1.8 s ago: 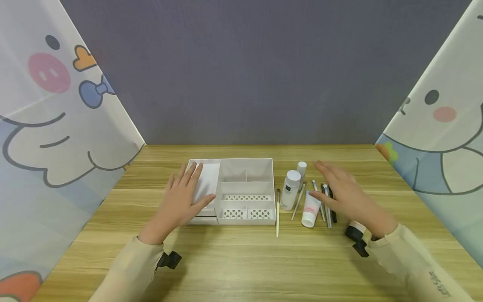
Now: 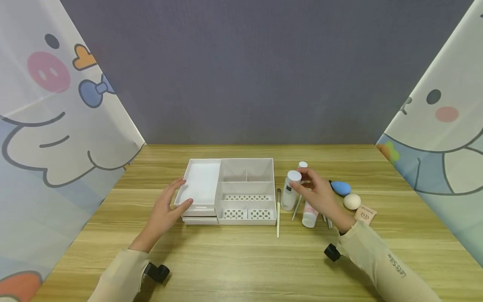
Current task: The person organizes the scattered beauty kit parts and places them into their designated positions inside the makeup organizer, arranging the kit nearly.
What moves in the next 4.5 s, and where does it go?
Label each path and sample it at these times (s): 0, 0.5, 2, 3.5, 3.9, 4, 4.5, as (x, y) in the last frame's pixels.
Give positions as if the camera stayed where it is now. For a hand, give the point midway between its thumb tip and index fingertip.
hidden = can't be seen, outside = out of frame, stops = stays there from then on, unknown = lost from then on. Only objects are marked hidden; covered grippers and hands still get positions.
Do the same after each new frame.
white bottle with black label: (291, 190) (291, 186) (277, 163) (238, 159) (234, 160) (232, 162) (230, 166)
right hand: (295, 180) (296, 174) (280, 147) (238, 144) (232, 146) (230, 148) (227, 155)

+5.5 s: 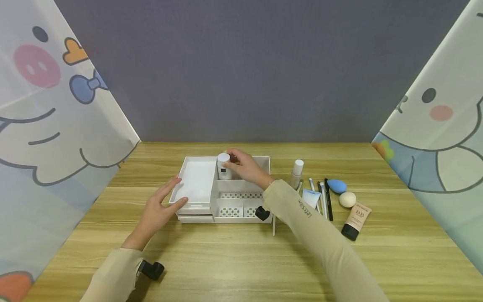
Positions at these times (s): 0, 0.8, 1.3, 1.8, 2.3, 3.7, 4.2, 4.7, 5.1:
right hand: (220, 159) (228, 153) (244, 145) (265, 140) (285, 142) (300, 165) stops

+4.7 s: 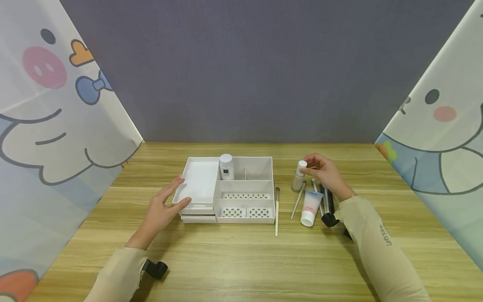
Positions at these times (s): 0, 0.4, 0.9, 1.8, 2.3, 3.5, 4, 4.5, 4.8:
small beige bottle with white cap: (299, 175) (298, 172) (296, 170) (290, 160) (284, 156) (261, 156) (251, 158) (242, 160) (240, 162)
right hand: (304, 167) (303, 163) (301, 159) (294, 147) (288, 143) (263, 144) (251, 147) (242, 150) (239, 152)

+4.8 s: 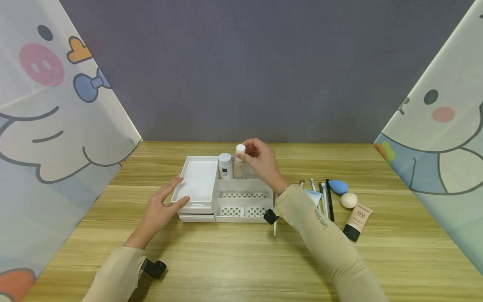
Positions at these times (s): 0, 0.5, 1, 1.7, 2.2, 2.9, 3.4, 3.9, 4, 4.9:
right hand: (238, 151) (237, 155) (237, 160) (237, 165) (236, 168) (236, 167) (246, 164) (263, 163) (267, 164) (300, 173)

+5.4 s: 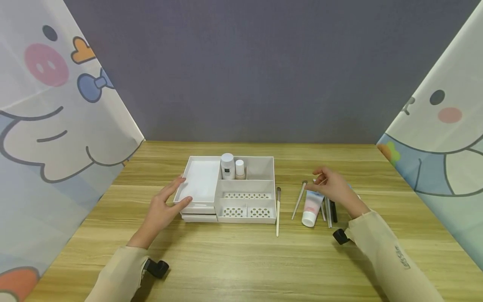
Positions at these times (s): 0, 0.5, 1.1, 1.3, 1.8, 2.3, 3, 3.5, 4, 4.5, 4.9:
blue, white and pink tube: (312, 207) (312, 208) (312, 208) (311, 208) (312, 208) (312, 208) (309, 202) (302, 193) (297, 185) (291, 176) (288, 170)
right hand: (312, 182) (318, 192) (315, 196) (313, 196) (311, 197) (314, 195) (313, 187) (308, 178) (303, 170) (299, 162) (296, 158)

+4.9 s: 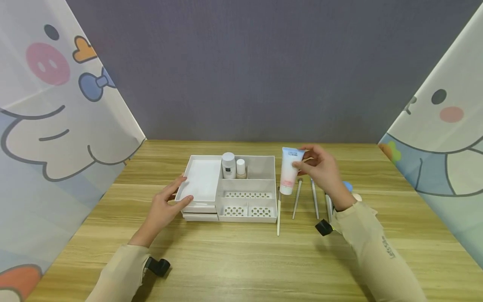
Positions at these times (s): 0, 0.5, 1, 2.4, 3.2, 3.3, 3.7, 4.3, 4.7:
blue, white and pink tube: (289, 170) (282, 165) (272, 162) (257, 166) (254, 170) stops
right hand: (297, 157) (290, 154) (281, 153) (262, 162) (259, 168) (259, 168) (259, 169) (261, 164) (269, 158)

